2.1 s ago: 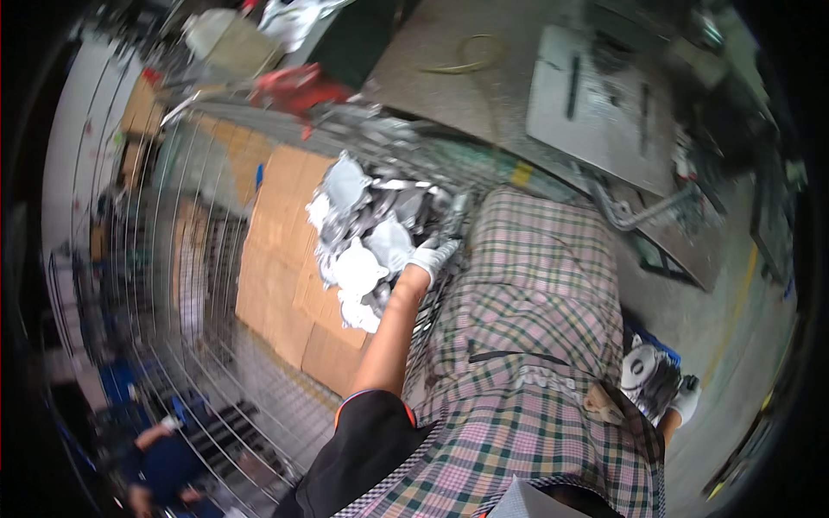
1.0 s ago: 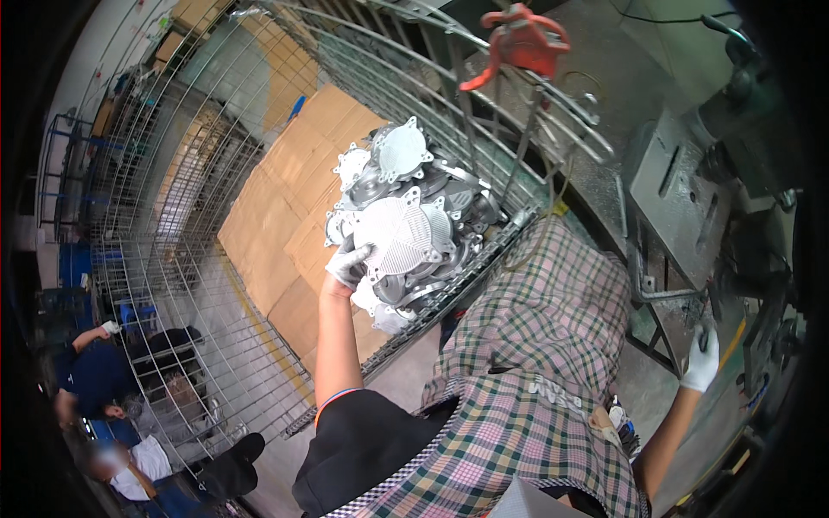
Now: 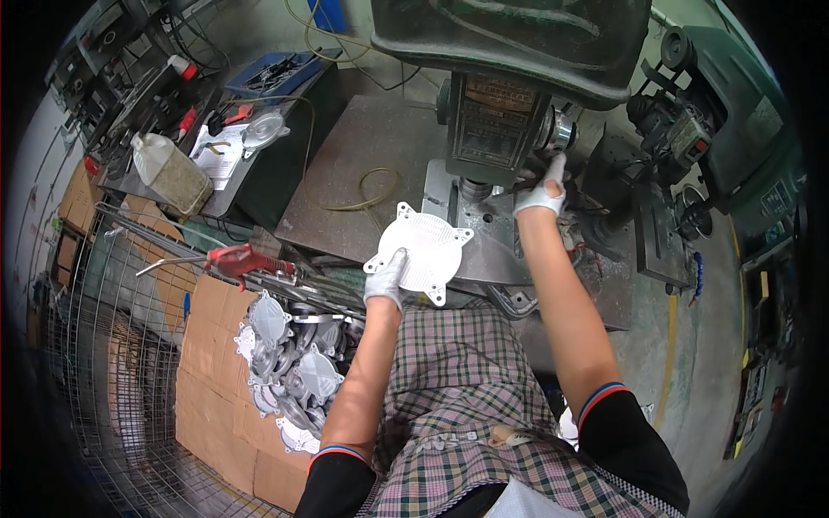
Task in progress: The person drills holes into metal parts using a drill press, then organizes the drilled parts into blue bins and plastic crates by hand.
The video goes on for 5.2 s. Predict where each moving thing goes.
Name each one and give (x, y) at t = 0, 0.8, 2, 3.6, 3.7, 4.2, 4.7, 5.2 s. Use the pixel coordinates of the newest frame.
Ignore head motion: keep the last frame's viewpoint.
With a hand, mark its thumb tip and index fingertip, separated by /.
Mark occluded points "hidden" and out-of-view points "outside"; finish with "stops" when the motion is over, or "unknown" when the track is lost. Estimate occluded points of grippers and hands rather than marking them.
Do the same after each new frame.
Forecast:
round silver cover plate with four lugs: (420, 251) (424, 216) (422, 218) (649, 239) (650, 237) (649, 221) stops
flat metal hand file: hidden hidden (633, 147) (705, 255) (698, 254) (758, 256) (789, 316) (778, 326)
drill press feed lever with black grip: hidden hidden (616, 126) (595, 56) stops
left hand: (402, 252)/(402, 245) (407, 214)/(403, 210) (403, 216)/(400, 210) (619, 230)/(613, 221) (620, 228)/(614, 220) (623, 212)/(616, 206) stops
right hand: (563, 157)/(543, 149) (640, 14)/(629, 1) (654, 115)/(665, 102) (716, 255)/(711, 253) (710, 247)/(705, 245) (783, 271)/(779, 262) unknown

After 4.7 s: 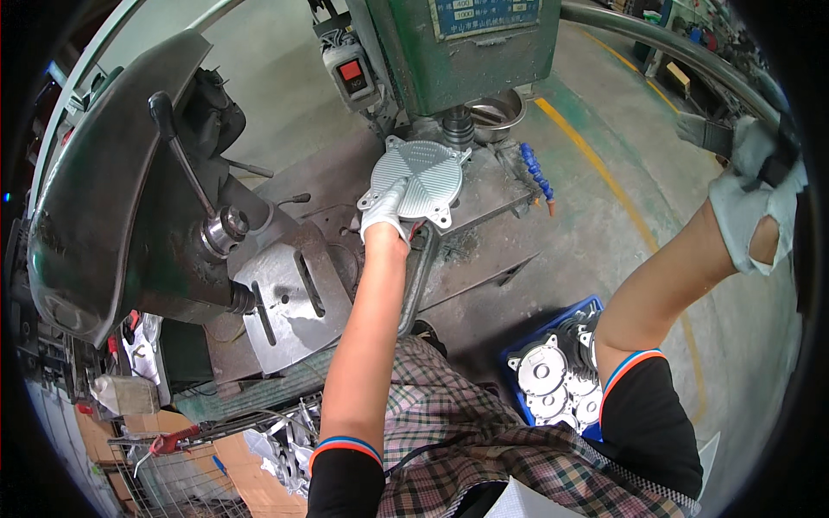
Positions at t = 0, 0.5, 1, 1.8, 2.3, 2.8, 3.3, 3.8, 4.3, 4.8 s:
round silver cover plate with four lugs: (416, 179) (415, 179) (415, 179) (414, 190) (462, 287) (518, 262) (568, 247) (623, 336) (603, 361) (603, 361)
flat metal hand file: (719, 137) (706, 173) (699, 193) (731, 151) (510, 341) (556, 306) (583, 252) (641, 371) (629, 257) (551, 135)
long steel machine feed lever: (686, 54) (688, 87) (685, 103) (704, 29) hidden hidden hidden hidden hidden hidden
left hand: (402, 182)/(397, 176) (399, 182)/(396, 177) (402, 181)/(399, 176) (397, 198)/(393, 191) (450, 324)/(449, 294) (411, 347)/(415, 330) (387, 352)/(391, 341) (384, 355)/(388, 345) (370, 373)/(369, 364) (350, 385)/(351, 378)
right hand: (759, 133)/(777, 124) (771, 170)/(774, 155) (777, 220)/(760, 173) (755, 110)/(751, 95) (510, 282)/(499, 278) (559, 243)/(554, 247) (572, 271)/(580, 255) (607, 348)/(609, 344) (625, 257)/(631, 245) (545, 156)/(551, 122)

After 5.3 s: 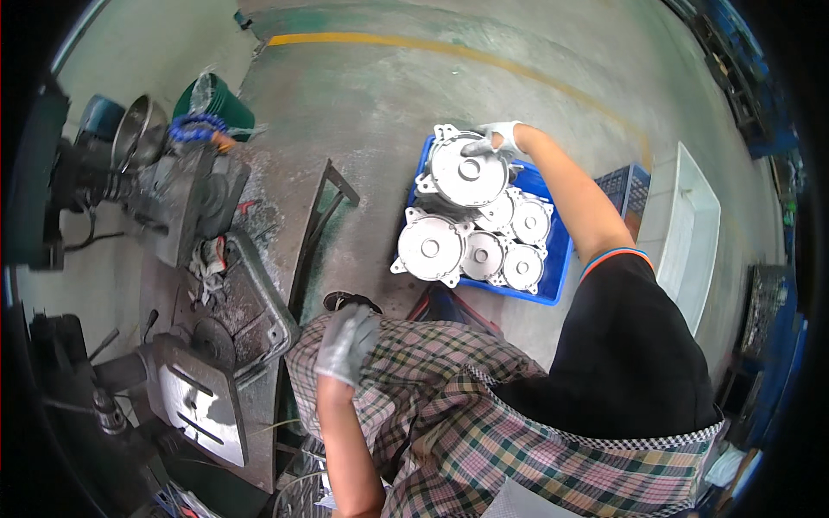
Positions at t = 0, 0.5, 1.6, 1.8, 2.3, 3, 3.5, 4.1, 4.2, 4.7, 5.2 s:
round silver cover plate with four lugs: (468, 168) (461, 177) (491, 221) (485, 257) (397, 376) (473, 274) (556, 226) (535, 230) (535, 229) (540, 210) (540, 210)
left hand: (351, 323)/(353, 307) (454, 187)/(455, 189) (464, 214)/(429, 190) (465, 251)/(405, 216) (394, 386)/(373, 370) (427, 356)/(379, 316) (327, 385)/(312, 368) (318, 394)/(307, 383) (317, 385)/(305, 375) (418, 253)/(404, 240) (458, 198)/(458, 200)
right hand: (466, 154)/(471, 144) (456, 156)/(449, 144) (507, 197)/(492, 173) (504, 237)/(484, 218) (419, 372)/(378, 315) (512, 274)/(480, 201) (555, 217)/(545, 195) (540, 217)/(525, 204) (539, 215)/(524, 205) (491, 164)/(488, 152) (452, 159)/(453, 149)

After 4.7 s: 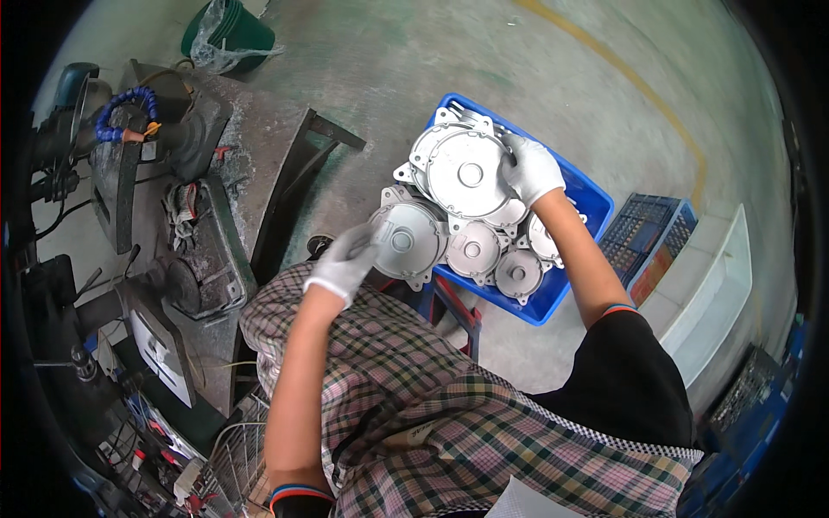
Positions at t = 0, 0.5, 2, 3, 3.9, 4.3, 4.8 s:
round silver cover plate with four lugs: (547, 236) (547, 236) (547, 236) (547, 236) (560, 226) (559, 221) (558, 219)
stack of round silver cover plates: (470, 174) (455, 164) (516, 288) stops
left hand: (379, 250)/(372, 227) (449, 190)/(454, 188) (386, 278)/(384, 267) (371, 275)/(374, 267) stops
right hand: (506, 156)/(508, 138) (457, 136)/(470, 120) (524, 285)/(519, 244) (533, 266)/(524, 251) (563, 230)/(562, 230) (564, 227)/(569, 222) (551, 238)/(568, 235)

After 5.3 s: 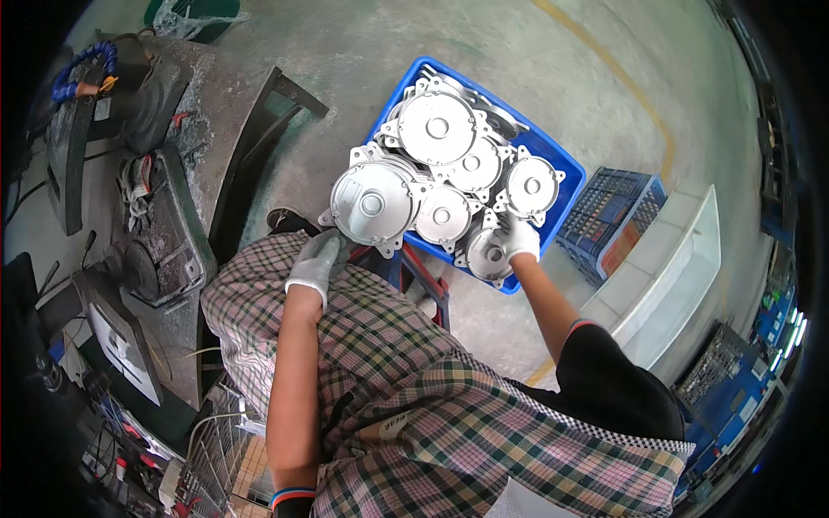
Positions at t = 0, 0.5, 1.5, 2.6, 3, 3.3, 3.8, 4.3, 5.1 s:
round silver cover plate with four lugs: (372, 203) (374, 204) (492, 239) (497, 252) stops
small stack of round silver cover plates: hidden hidden (400, 213) (385, 209) (381, 210) (391, 210) (392, 232) (497, 205) (479, 166)
left hand: (334, 237)/(335, 232) (347, 214)/(314, 190) (366, 225)/(370, 190) (355, 221)/(351, 193) (355, 226)/(349, 202) (364, 229)/(358, 207) (373, 220)/(358, 198) (344, 224)/(340, 212) (339, 234)/(334, 222)
right hand: (498, 233)/(510, 213) (445, 233)/(466, 209) (510, 242)/(513, 227) (461, 239)/(475, 226) (464, 193)/(474, 192) (413, 217)/(424, 208) (411, 240)/(418, 229) (518, 208)/(522, 196) (498, 179)/(507, 173)

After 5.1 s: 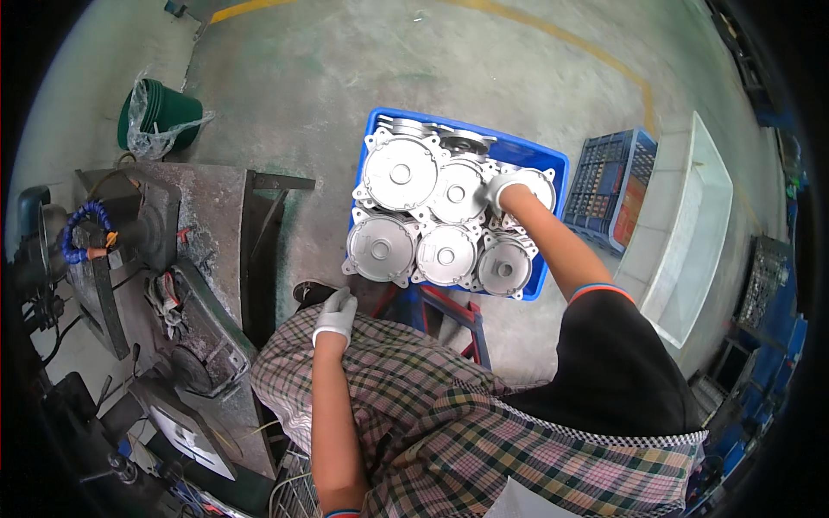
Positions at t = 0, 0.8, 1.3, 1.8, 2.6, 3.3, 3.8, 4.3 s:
small stack of round silver cover plates: (400, 174) (400, 174) (412, 179) (526, 139) (511, 157) (525, 161) stops
round silver cover plate with four lugs: (465, 140) (465, 140) (465, 140) (465, 140) (465, 140) (461, 118) (460, 143) (463, 142)
right hand: (482, 198)/(490, 188) (457, 139)/(464, 131) (421, 161)/(422, 143) (543, 144)/(537, 130) (502, 156)/(506, 145) (485, 120)/(482, 109) (478, 147)/(478, 134) (454, 171)/(457, 155)

